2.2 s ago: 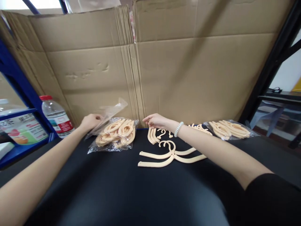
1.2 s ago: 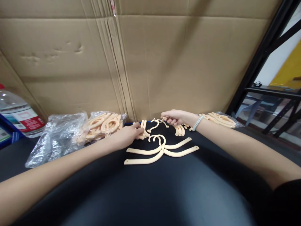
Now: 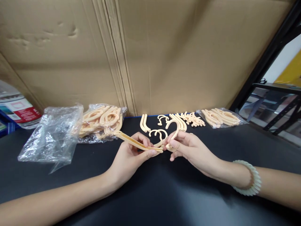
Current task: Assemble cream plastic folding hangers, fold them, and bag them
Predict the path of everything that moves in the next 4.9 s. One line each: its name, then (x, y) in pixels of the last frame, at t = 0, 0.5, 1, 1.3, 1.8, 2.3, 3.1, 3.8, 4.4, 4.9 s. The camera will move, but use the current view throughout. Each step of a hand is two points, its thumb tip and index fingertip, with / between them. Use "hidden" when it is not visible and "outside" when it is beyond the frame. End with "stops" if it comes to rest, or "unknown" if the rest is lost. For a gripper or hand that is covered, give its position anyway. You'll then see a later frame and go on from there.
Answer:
cream hanger arm: (139, 144) (140, 153) (140, 153) (141, 151) (139, 145) (136, 144) (131, 144) (135, 152) (136, 147) (143, 154)
cream hanger hook: (176, 129) (169, 137) (173, 138) (172, 139) (165, 134) (164, 132) (161, 132) (149, 152) (155, 135) (174, 129)
cream hanger arm: (178, 121) (178, 121) (178, 121) (178, 121) (175, 119) (172, 119) (166, 125) (171, 133) (179, 136) (195, 146)
left hand: (158, 150)/(147, 149) (161, 157)/(152, 158) (162, 158)/(151, 157) (164, 161)/(156, 148) (162, 155)/(155, 150) (161, 152)/(154, 148) (159, 150)/(158, 147) (165, 160)/(164, 159) (163, 156)/(158, 155) (140, 149)/(135, 154)
right hand: (167, 141)/(168, 144) (164, 150)/(166, 155) (164, 153)/(170, 156) (163, 155)/(169, 158) (177, 127)/(176, 126) (177, 122)/(174, 123) (174, 126)/(169, 128) (164, 153)/(163, 146) (162, 156)/(168, 150) (195, 152)/(192, 145)

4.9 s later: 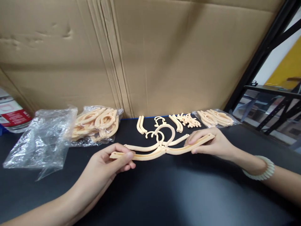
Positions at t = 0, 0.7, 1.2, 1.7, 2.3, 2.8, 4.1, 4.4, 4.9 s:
cream folding hanger: (161, 144) (161, 144) (161, 144) (158, 138) stops
cream folding hanger: (162, 149) (162, 149) (160, 145) (158, 141) stops
cream hanger arm: (139, 157) (143, 167) (141, 157) (140, 151) stops
cream hanger hook: (170, 131) (164, 141) (161, 135) (160, 133) stops
cream hanger arm: (190, 148) (184, 161) (177, 152) (176, 147) stops
left hand: (136, 152)/(131, 157) (138, 172)/(143, 175) (135, 170)/(143, 164) (134, 170)/(141, 163) (135, 176)/(144, 180) (136, 175)/(144, 179) (136, 177)/(144, 180) (131, 154)/(138, 153) (139, 125)/(138, 121)
right hand: (191, 154)/(188, 147) (187, 159)/(189, 160) (185, 150)/(184, 152) (186, 148)/(184, 149) (185, 158)/(189, 163) (187, 158)/(189, 162) (187, 158)/(190, 163) (184, 149)/(187, 155) (159, 118)/(162, 118)

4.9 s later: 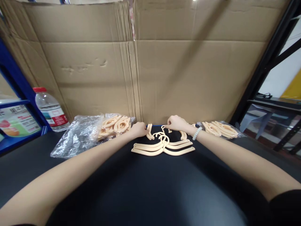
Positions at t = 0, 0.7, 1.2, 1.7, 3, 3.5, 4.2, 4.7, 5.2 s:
cream hanger arm: (148, 131) (144, 129) (152, 152) (150, 153) (151, 154) (145, 151) stops
cream hanger hook: (165, 127) (170, 116) (178, 134) (174, 138) (176, 141) (165, 142) (165, 142) (155, 151) (155, 155)
cream hanger arm: (182, 134) (182, 134) (182, 134) (182, 134) (182, 134) (182, 134) (182, 130) (176, 127) (172, 141)
left hand: (148, 130)/(147, 127) (150, 126)/(148, 123) (153, 149)/(149, 150) (152, 154)/(149, 155) (155, 152)/(151, 153) (163, 159)/(155, 153) (162, 158)/(155, 152) (162, 158)/(155, 154) (163, 160)/(156, 155)
right hand: (165, 126)/(168, 126) (168, 117)/(169, 119) (170, 146)/(172, 144) (171, 147)/(170, 151) (169, 151)/(174, 155) (173, 140)/(170, 140) (183, 127)/(180, 128) (179, 133)/(180, 125) (165, 156)/(164, 152)

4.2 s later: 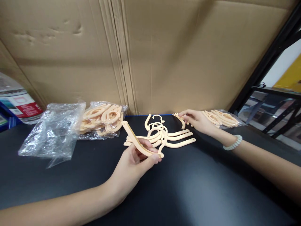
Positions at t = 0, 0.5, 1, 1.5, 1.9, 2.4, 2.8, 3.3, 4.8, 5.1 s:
cream hanger arm: (139, 146) (136, 145) (137, 147) (136, 146) (131, 145) (142, 155) (144, 152) (145, 149) stops
cream hanger hook: (164, 135) (152, 147) (152, 151) (155, 137) (153, 131) (158, 137) (158, 134) (158, 131) stops
cream hanger arm: (182, 120) (176, 116) (172, 134) (176, 137) (180, 146) (180, 155) (178, 150) (179, 145) (182, 147) (182, 147)
cream hanger arm: (147, 122) (147, 122) (147, 122) (147, 122) (147, 122) (147, 122) (147, 122) (147, 122) (145, 119) (141, 116)
cream hanger hook: (159, 117) (159, 117) (159, 117) (159, 117) (159, 117) (159, 117) (159, 117) (159, 117) (160, 110) (168, 100)
left hand: (160, 154)/(151, 148) (161, 155)/(152, 149) (162, 158)/(153, 152) (162, 156)/(152, 155) (155, 152)/(145, 152) (139, 147)/(138, 146) (150, 165)/(155, 164) (150, 165)/(155, 162) (148, 120)/(146, 116) unknown
right hand: (183, 116)/(179, 118) (180, 124)/(181, 114) (164, 153)/(163, 147) (163, 157)/(165, 153) (183, 149)/(181, 144) (187, 157)/(190, 153) (185, 150)/(190, 147) (186, 144)/(189, 141) (160, 113)/(162, 113) (166, 104)/(170, 107)

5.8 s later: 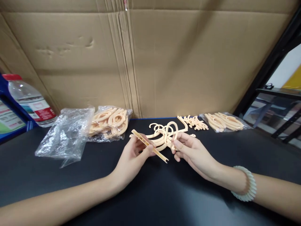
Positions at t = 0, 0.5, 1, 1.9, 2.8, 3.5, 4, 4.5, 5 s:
cream hanger arm: (150, 146) (150, 149) (152, 154) (144, 144) (141, 143) (142, 149) (142, 153) (140, 148) (134, 143)
cream hanger hook: (175, 129) (176, 133) (179, 140) (165, 135) (161, 132) (157, 147) (156, 155) (158, 143) (163, 133)
cream hanger arm: (184, 123) (184, 123) (184, 123) (184, 122) (193, 115) (163, 134) (172, 137) (174, 138) (179, 143)
left hand: (153, 144)/(149, 141) (156, 151)/(152, 152) (158, 154)/(154, 156) (165, 156)/(158, 147) (164, 149)/(161, 147) (168, 159)/(164, 158) (169, 162)/(167, 161) (166, 160)/(164, 158) (157, 149)/(153, 149)
right hand: (172, 140)/(174, 144) (172, 145)/(171, 148) (171, 147)/(178, 150) (188, 125)/(182, 127) (192, 115)/(189, 114) (173, 145)/(169, 137) (169, 152)/(169, 153) (169, 158)/(171, 156) (182, 144)/(185, 138)

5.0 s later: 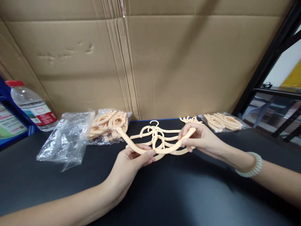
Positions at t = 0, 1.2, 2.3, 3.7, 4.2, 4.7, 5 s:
cream folding hanger: (161, 137) (159, 129) (159, 128) stops
cream hanger arm: (133, 146) (144, 140) (146, 138) (150, 140) (149, 140) (147, 137) (145, 142)
cream hanger hook: (161, 135) (160, 124) (160, 121) (161, 122) (160, 122) (161, 114) (157, 117)
cream hanger arm: (178, 144) (174, 138) (172, 137) (178, 139) (177, 139) (175, 141) (174, 144)
small cream hanger clip: hidden hidden hidden (185, 120) (181, 123) (186, 121) (189, 111)
left hand: (156, 151)/(152, 151) (158, 158)/(157, 136) (148, 141)/(147, 128) (148, 143)/(151, 141) (148, 141)/(152, 141) (147, 137)/(152, 135) (144, 143)/(150, 141)
right hand: (181, 145)/(183, 140) (170, 146)/(167, 132) (166, 138)/(163, 128) (191, 123)/(190, 119) (191, 123)/(191, 123) (192, 120)/(191, 124) (194, 117)/(194, 120)

